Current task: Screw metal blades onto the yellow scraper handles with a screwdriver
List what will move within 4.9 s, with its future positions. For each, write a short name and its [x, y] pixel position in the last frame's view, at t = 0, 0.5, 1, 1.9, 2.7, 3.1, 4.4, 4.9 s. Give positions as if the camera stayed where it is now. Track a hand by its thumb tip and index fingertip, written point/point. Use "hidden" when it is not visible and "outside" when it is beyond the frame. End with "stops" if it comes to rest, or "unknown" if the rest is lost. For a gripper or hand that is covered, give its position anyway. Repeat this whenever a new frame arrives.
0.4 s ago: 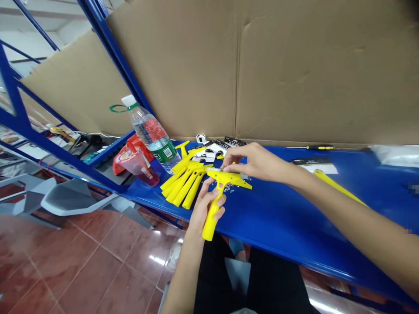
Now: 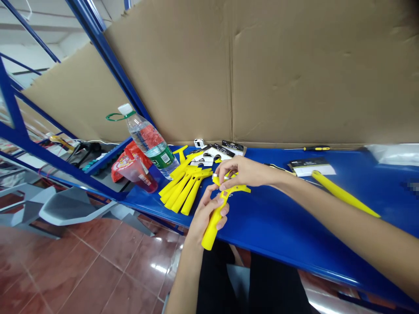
yellow scraper handle with blade: [218, 210] [216, 210] [217, 206] [217, 204] [206, 200] [207, 201] [210, 206] [211, 204]
left hand: [225, 198]/[218, 186] [223, 196]/[217, 186] [221, 191]/[216, 182] [223, 194]/[217, 183] [204, 192]/[199, 182] [204, 193]/[199, 181] [208, 200]/[203, 187] [210, 197]/[204, 183]
right hand: [219, 190]/[222, 185] [217, 188]/[221, 184] [217, 182]/[218, 180] [218, 183]/[220, 181] [231, 196]/[230, 198] [230, 187]/[227, 188] [222, 189]/[226, 186] [220, 188]/[223, 182]

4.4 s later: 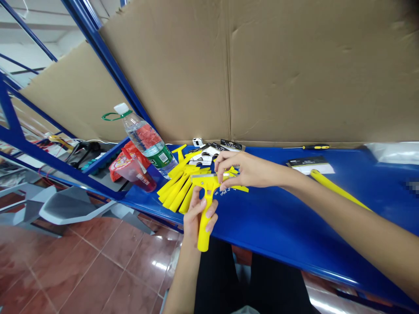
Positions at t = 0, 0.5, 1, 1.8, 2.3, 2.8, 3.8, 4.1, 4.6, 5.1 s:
yellow scraper handle with blade: [208, 206] [208, 204] [207, 204] [215, 202] [224, 207] [226, 207] stops
black and pale yellow screwdriver: [279, 169] [279, 169] [279, 169] [279, 169] [282, 167] [252, 149] [235, 157] [236, 157] [237, 157] [234, 160]
left hand: [205, 200]/[201, 187] [207, 197]/[202, 183] [207, 195]/[203, 182] [214, 193]/[211, 183] [223, 197]/[218, 185] [227, 196]/[223, 185] [226, 197]/[222, 184] [226, 197]/[223, 185] [226, 197]/[223, 185] [232, 198]/[223, 187]
right hand: [219, 189]/[223, 186] [217, 188]/[221, 182] [218, 190]/[219, 180] [245, 162]/[246, 163] [262, 165]/[260, 159] [251, 145]/[248, 129] [232, 163]/[229, 147] [230, 163]/[227, 148] [226, 170]/[223, 147] [227, 168]/[221, 154]

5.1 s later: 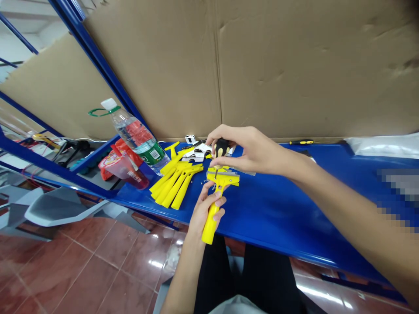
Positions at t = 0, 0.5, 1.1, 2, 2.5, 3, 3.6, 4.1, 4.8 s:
black and pale yellow screwdriver: [220, 153] [220, 153] [220, 158] [225, 152] [222, 160] [225, 155] [226, 155] [233, 154] [235, 154]
right hand: [214, 161]/[208, 147] [213, 164]/[209, 149] [214, 166]/[207, 158] [217, 162]/[213, 149] [208, 173]/[214, 162] [212, 167]/[214, 153] [216, 160]/[214, 154] [220, 160]/[213, 149] [226, 165]/[220, 155]

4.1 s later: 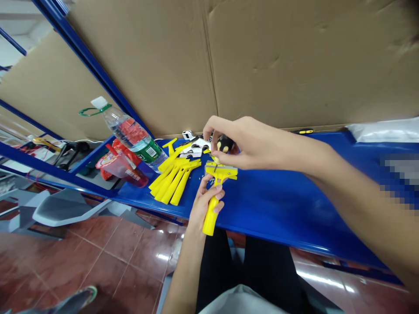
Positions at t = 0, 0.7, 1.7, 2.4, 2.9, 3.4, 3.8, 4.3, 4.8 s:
black and pale yellow screwdriver: [222, 147] [222, 148] [215, 148] [213, 152] [217, 149] [217, 150] [219, 150] [213, 149] [210, 152]
right hand: [213, 155]/[205, 144] [219, 160]/[213, 149] [209, 160]/[206, 147] [202, 168]/[206, 152] [217, 160]/[204, 148] [215, 160]/[208, 153] [214, 160]/[205, 150] [208, 162]/[196, 147] [206, 163]/[196, 146]

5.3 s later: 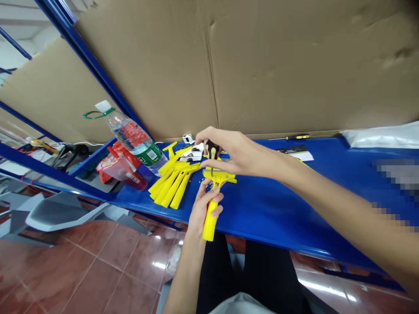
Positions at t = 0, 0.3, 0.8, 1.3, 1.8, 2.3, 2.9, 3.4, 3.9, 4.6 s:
black and pale yellow screwdriver: [213, 153] [210, 151] [216, 150] [206, 159] [197, 154] [204, 147] [200, 151] [199, 150] [221, 134] [217, 141]
right hand: [207, 165]/[194, 148] [206, 163]/[200, 148] [205, 161]/[204, 138] [198, 166]/[193, 146] [195, 164]/[185, 152] [202, 156]/[197, 147] [194, 163]/[192, 150] [197, 163]/[194, 147] [214, 150]/[215, 131] [210, 155]/[209, 138]

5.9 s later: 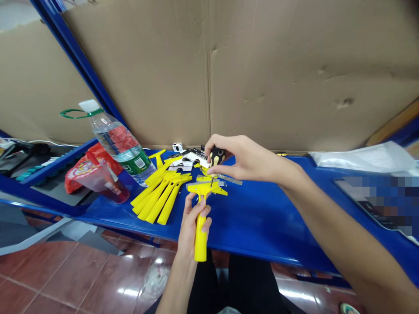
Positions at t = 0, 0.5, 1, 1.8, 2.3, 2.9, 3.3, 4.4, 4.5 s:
right hand: [210, 171]/[207, 160] [208, 176]/[204, 163] [214, 173]/[211, 166] [214, 175]/[213, 167] [212, 173]/[212, 166] [214, 173]/[212, 165] [217, 173]/[213, 167] [210, 173]/[210, 163] [212, 173]/[208, 162]

